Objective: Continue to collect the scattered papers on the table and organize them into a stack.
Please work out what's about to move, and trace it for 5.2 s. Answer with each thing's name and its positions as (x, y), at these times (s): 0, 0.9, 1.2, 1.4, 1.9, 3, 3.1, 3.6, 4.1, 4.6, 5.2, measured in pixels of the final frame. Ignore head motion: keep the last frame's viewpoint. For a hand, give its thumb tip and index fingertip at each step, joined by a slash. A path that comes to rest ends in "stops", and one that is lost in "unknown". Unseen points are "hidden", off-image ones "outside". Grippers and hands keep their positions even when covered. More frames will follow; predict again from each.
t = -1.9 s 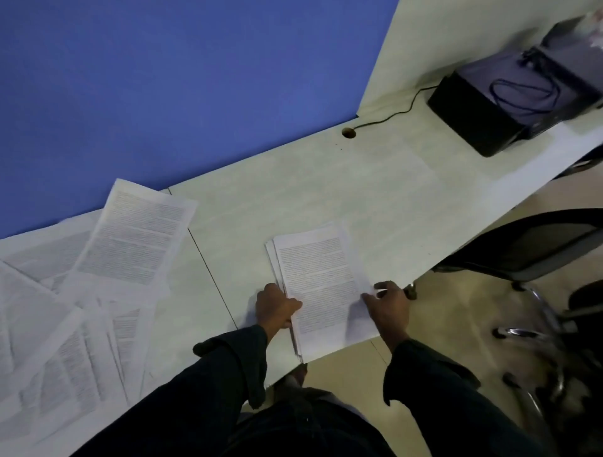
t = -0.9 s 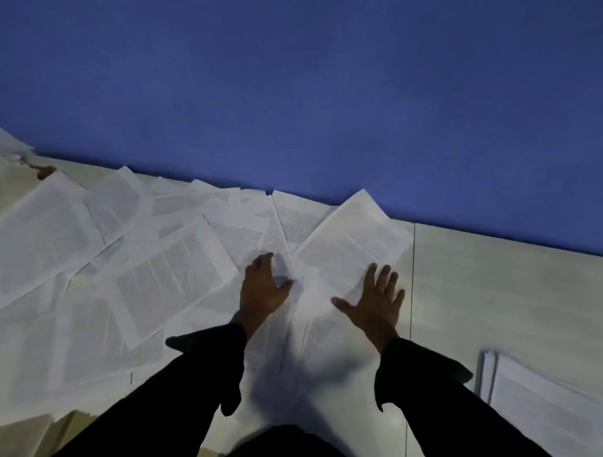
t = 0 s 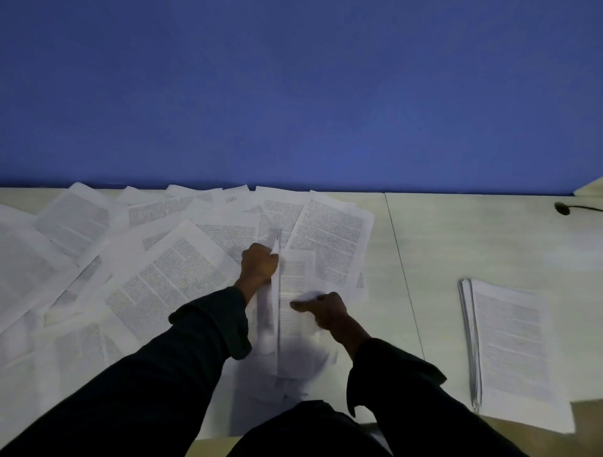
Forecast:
bunch of printed sheets: (292, 306) (255, 300) (265, 287) (280, 275) (309, 284) (421, 259) (429, 257) (355, 300) (343, 311) (348, 303) (360, 328)
left hand: (274, 257)/(271, 268) (247, 281)/(229, 260) (247, 282)/(234, 240) (230, 275)/(207, 242) (324, 287)/(321, 273) (326, 232)/(308, 250) (343, 226)/(336, 250) (287, 274)/(275, 270) (281, 288)/(275, 289) (326, 297)/(309, 278) (342, 325)/(337, 307)
right hand: (290, 307)/(304, 311) (257, 294)/(274, 292) (287, 286)/(289, 275) (323, 283)/(326, 271) (339, 285)/(343, 278) unknown

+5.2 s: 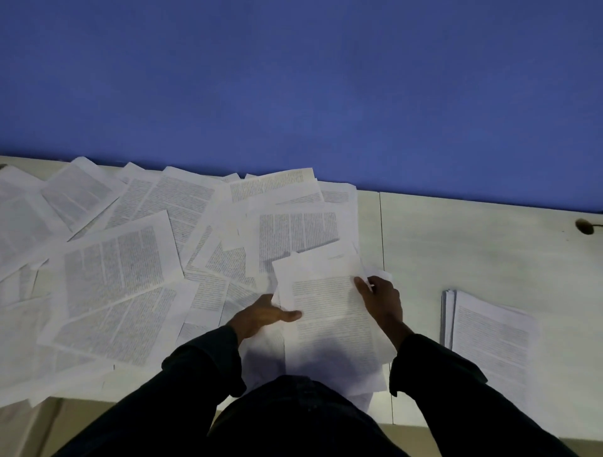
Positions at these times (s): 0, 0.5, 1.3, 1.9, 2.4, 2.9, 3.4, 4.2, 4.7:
bunch of printed sheets: (328, 325) (322, 312) (328, 327) (338, 323) (332, 320) (336, 326) (334, 327) (323, 327) (335, 311)
left hand: (303, 319)/(304, 301) (275, 287)/(279, 301) (283, 308)/(277, 308) (318, 331)/(321, 308) (305, 328)/(318, 318) (314, 275)/(310, 263) (307, 243)/(310, 250) (310, 330)/(306, 321) (289, 294)/(281, 304)
right hand: (356, 279)/(361, 291) (376, 316)/(389, 310) (358, 325)/(390, 337) (341, 321)/(386, 335) (357, 303)/(359, 303) (361, 325)/(356, 309) (364, 286)/(361, 278) (339, 334)/(339, 332) (358, 334)/(359, 332)

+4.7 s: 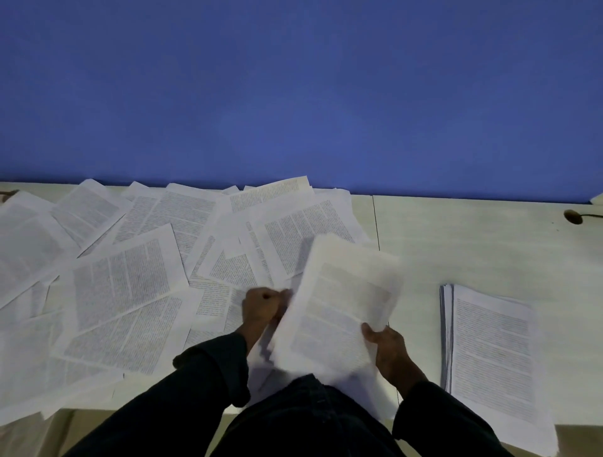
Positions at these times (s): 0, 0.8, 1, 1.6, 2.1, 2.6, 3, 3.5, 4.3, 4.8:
bunch of printed sheets: (336, 309) (351, 294) (350, 291) (318, 304) (309, 320) (333, 302) (317, 302) (308, 317) (314, 307) (304, 307)
left hand: (290, 294)/(283, 305) (298, 261)/(267, 262) (287, 254)/(277, 250) (262, 277)/(256, 271) (276, 241)/(278, 254) (227, 240)/(233, 239) (261, 288)/(272, 286) (292, 271)/(294, 268) (319, 258)/(330, 238) (290, 276)/(279, 256)
right hand: (359, 329)/(360, 328) (370, 309)/(371, 312) (370, 306)/(372, 311) (360, 312)/(358, 308) (336, 318)/(331, 323) (347, 335)/(353, 327) (343, 329)/(347, 321) (360, 325)/(345, 317) (344, 290)/(334, 289) (334, 326)/(323, 309)

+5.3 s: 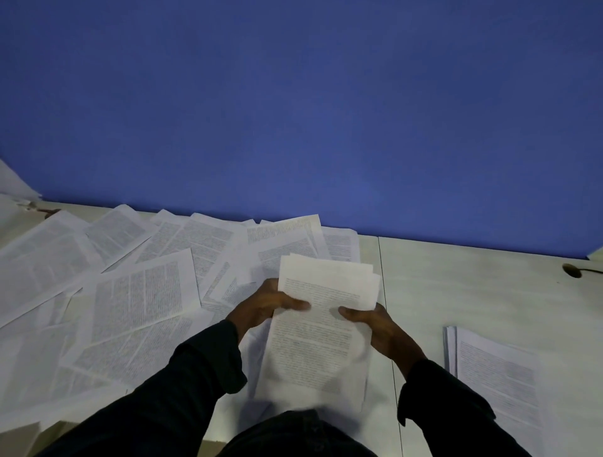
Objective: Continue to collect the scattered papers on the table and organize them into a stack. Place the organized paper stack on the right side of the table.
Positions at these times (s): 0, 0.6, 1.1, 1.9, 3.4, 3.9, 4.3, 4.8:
bunch of printed sheets: (318, 335) (315, 358) (315, 362) (316, 357) (485, 347) stops
bunch of printed sheets: (283, 248) (283, 248) (283, 248) (283, 248) (283, 248) (283, 248) (292, 190) (264, 170)
left hand: (310, 303)/(308, 282) (300, 295)/(292, 310) (305, 301)/(302, 306) (304, 306)/(297, 310) (446, 372)/(435, 377) (282, 319)/(277, 324) (252, 289)/(240, 291) (256, 262)/(256, 265)
right hand: (337, 315)/(334, 298) (352, 302)/(350, 313) (353, 307)/(354, 326) (356, 301)/(350, 322) (510, 378)/(511, 370) (354, 305)/(354, 294) (305, 280)/(345, 258) (300, 271)/(321, 262)

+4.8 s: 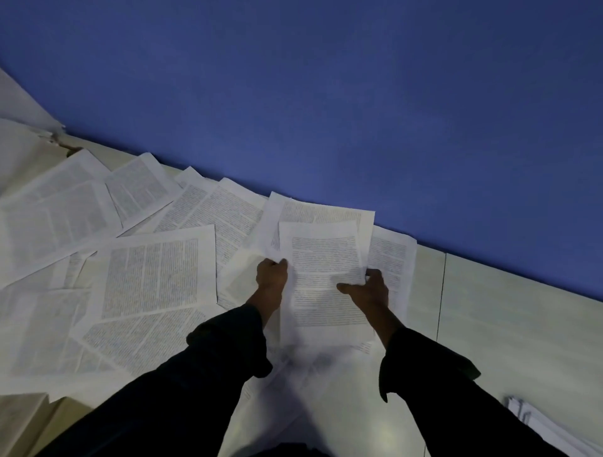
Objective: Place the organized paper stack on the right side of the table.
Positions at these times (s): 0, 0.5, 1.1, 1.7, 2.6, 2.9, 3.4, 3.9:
bunch of printed sheets: (322, 278) (319, 305) (302, 317) (289, 291) (296, 313) (288, 318) (293, 315) (300, 306)
left hand: (286, 261)/(285, 267) (264, 297)/(269, 299) (222, 303)/(217, 300) (264, 279)/(220, 289) (262, 290)/(255, 275) (258, 274)/(244, 257) (262, 275)/(251, 269) (284, 297)/(266, 277)
right hand: (337, 285)/(365, 276) (341, 349)/(347, 341) (330, 323)/(350, 310) (303, 288)/(360, 278) (329, 296)/(339, 299) (336, 308)/(388, 315) (327, 282)/(379, 299) (320, 274)/(366, 294)

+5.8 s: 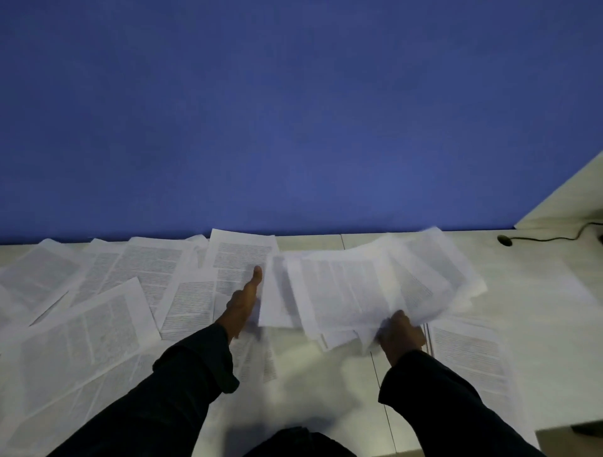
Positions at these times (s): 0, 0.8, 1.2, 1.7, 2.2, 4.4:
bunch of printed sheets: (367, 287) (305, 312) (310, 297) (305, 286) (308, 280) (287, 326)
left hand: (261, 262)/(260, 281) (257, 351)/(270, 350) (275, 318)/(292, 335) (284, 289)/(270, 296) (284, 272)/(268, 275) (241, 310)/(246, 312)
right hand: (394, 316)/(391, 320) (321, 339)/(327, 337) (328, 311)/(326, 321) (322, 292)/(324, 291) (325, 288)/(325, 279) (334, 353)/(327, 346)

